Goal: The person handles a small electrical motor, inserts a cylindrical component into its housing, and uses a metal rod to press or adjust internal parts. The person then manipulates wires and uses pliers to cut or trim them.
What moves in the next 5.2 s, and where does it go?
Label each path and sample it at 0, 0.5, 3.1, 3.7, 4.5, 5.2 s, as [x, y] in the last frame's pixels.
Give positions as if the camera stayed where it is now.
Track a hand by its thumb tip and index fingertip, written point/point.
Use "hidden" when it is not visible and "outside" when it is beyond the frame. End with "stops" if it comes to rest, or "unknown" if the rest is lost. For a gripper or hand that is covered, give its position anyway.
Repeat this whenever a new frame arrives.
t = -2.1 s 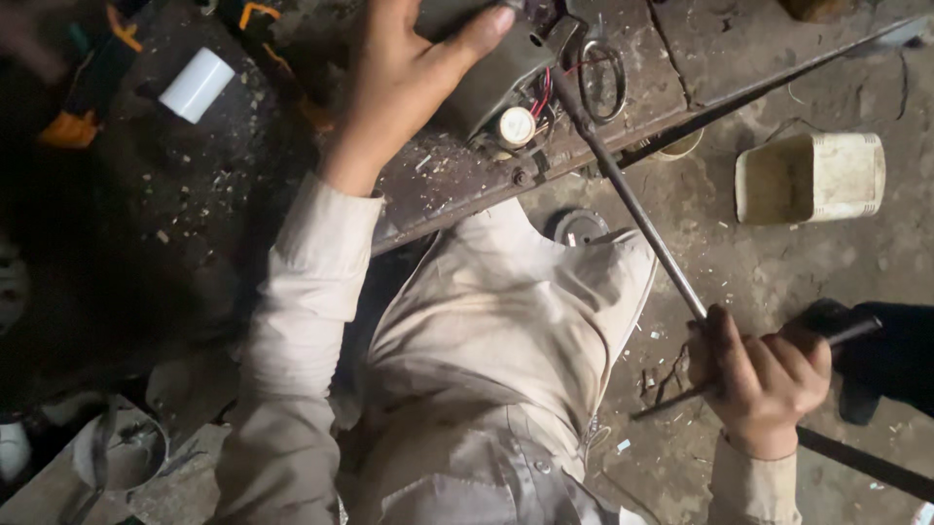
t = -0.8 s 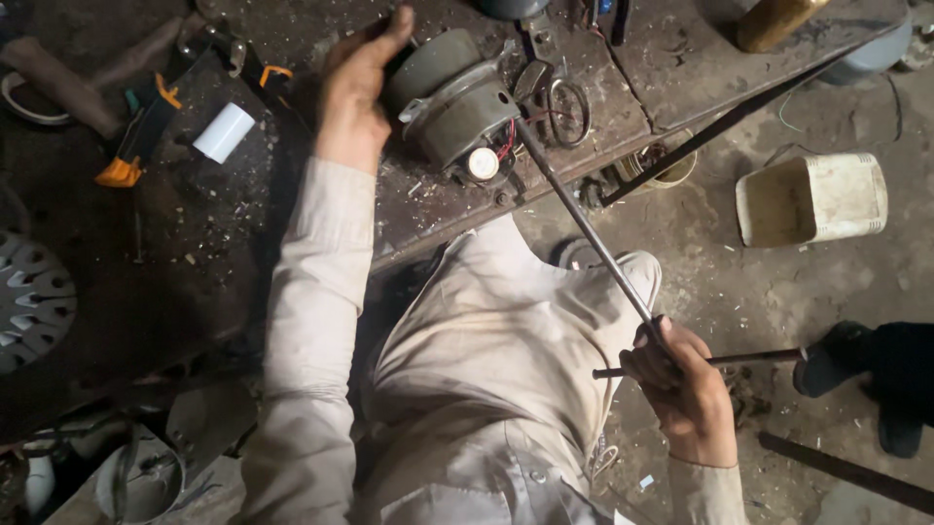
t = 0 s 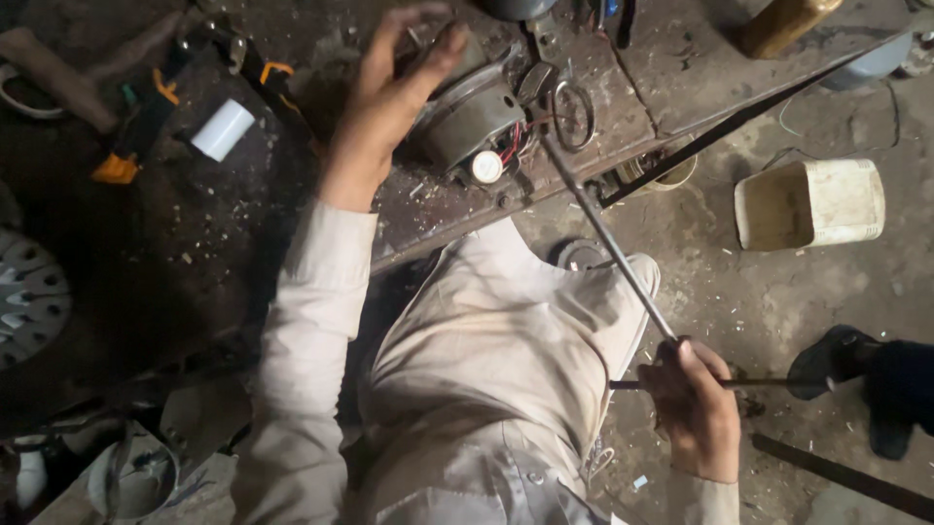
gray electric motor with wires: [467, 102] [458, 92] [468, 78] stops
metal T-handle socket wrench: [613, 251] [556, 293] [611, 268] [604, 258] [601, 266] [594, 269]
left hand: [440, 31]/[432, 10] [406, 34]/[411, 30] [401, 28]/[401, 17] [401, 30]/[407, 20] [396, 44]/[400, 35] unknown
right hand: [687, 350]/[686, 361] [630, 389]/[628, 381] [767, 390]/[773, 375] [724, 381]/[757, 347] [717, 410]/[799, 344] [716, 428]/[810, 361]

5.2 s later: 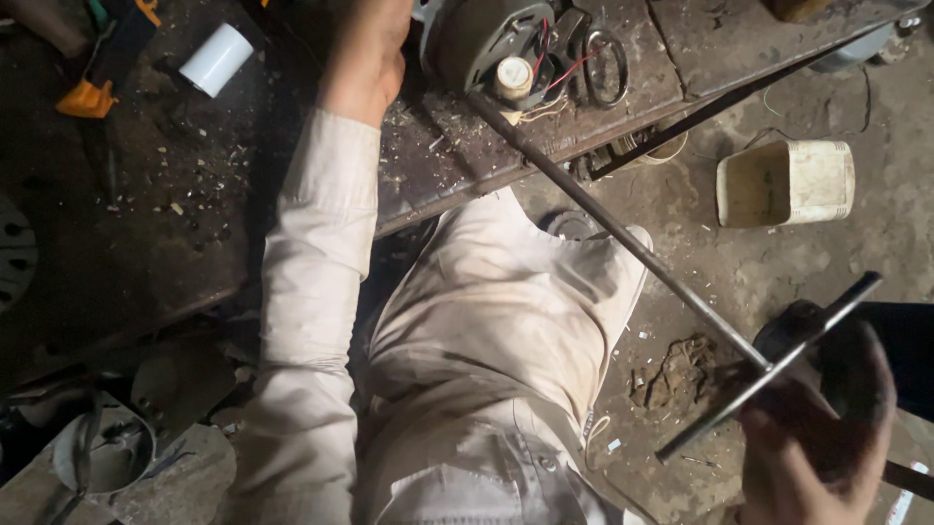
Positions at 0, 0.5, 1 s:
metal T-handle socket wrench: [620, 233] [621, 233] [645, 226]
right hand: [746, 392]/[839, 327] [775, 354]/[763, 340] [757, 391]/[815, 332]

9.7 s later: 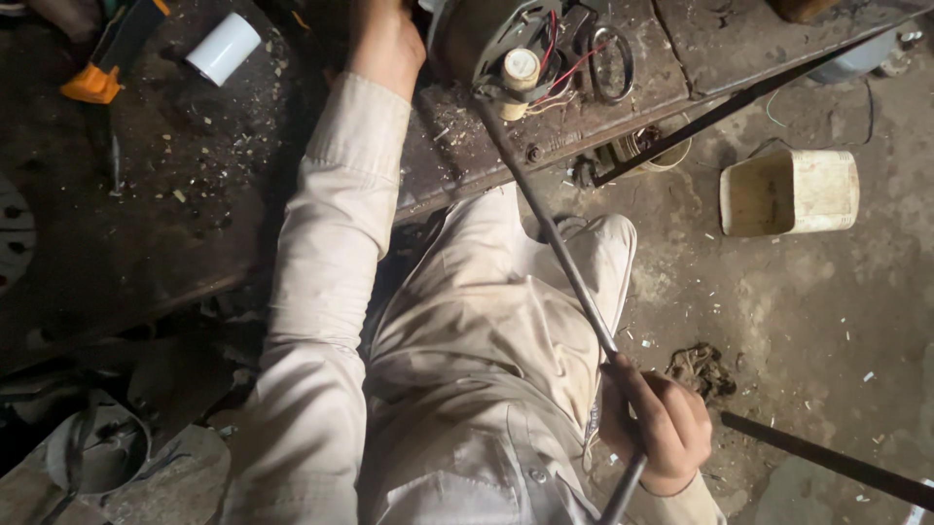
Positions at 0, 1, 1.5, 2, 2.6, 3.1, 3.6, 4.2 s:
metal T-handle socket wrench: [562, 255] [610, 215] [576, 233] [589, 228] [583, 225] [521, 216] [602, 208] [578, 205]
right hand: [616, 361]/[628, 359] [741, 308]/[716, 274] [651, 320]/[635, 333] [726, 388]/[746, 351] [674, 345]/[737, 323] [609, 316]/[598, 304] [706, 352]/[754, 307] [704, 318]/[706, 304]

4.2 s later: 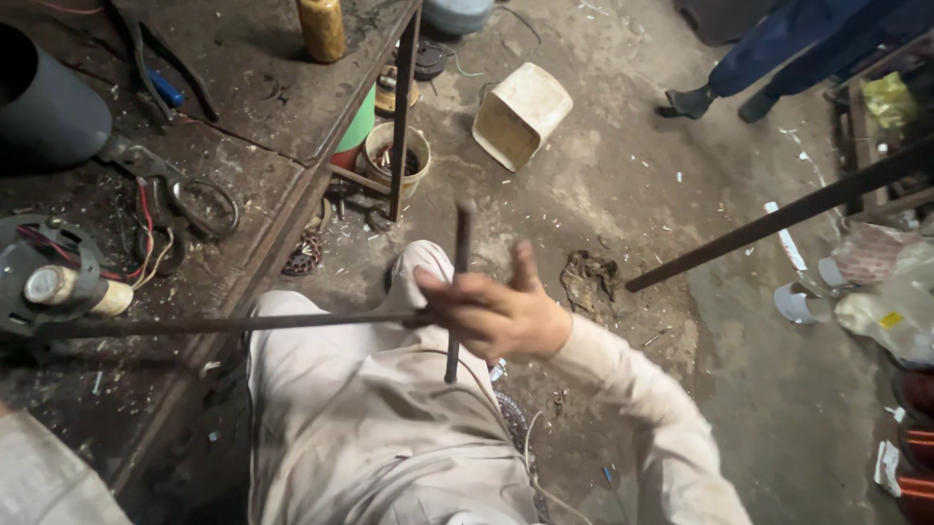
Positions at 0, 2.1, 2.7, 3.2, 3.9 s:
gray electric motor with wires: [37, 280] [111, 255] [120, 244] [76, 274] [98, 244]
metal T-handle socket wrench: [255, 324] [358, 276] [348, 272] [356, 279] [366, 271]
left hand: outside outside outside outside [99, 180]/[50, 182]
right hand: [438, 305]/[425, 298] [452, 311]/[480, 327] [447, 309]/[471, 320] [455, 317]/[463, 324] [438, 304]/[456, 318]

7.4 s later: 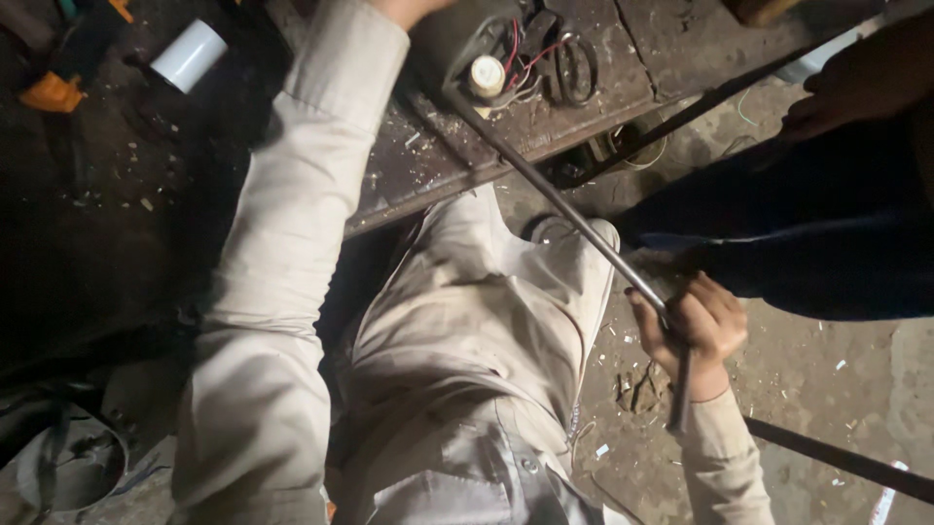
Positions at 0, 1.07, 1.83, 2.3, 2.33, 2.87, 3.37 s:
metal T-handle socket wrench: [569, 211] [509, 218] [513, 218] [528, 229] [529, 230] [557, 226] [555, 216]
right hand: [642, 291]/[667, 301] [580, 295]/[580, 326] [590, 292]/[589, 318] [627, 366]/[648, 346] [626, 368]/[650, 347] [627, 311]/[648, 272] [639, 293]/[634, 265]

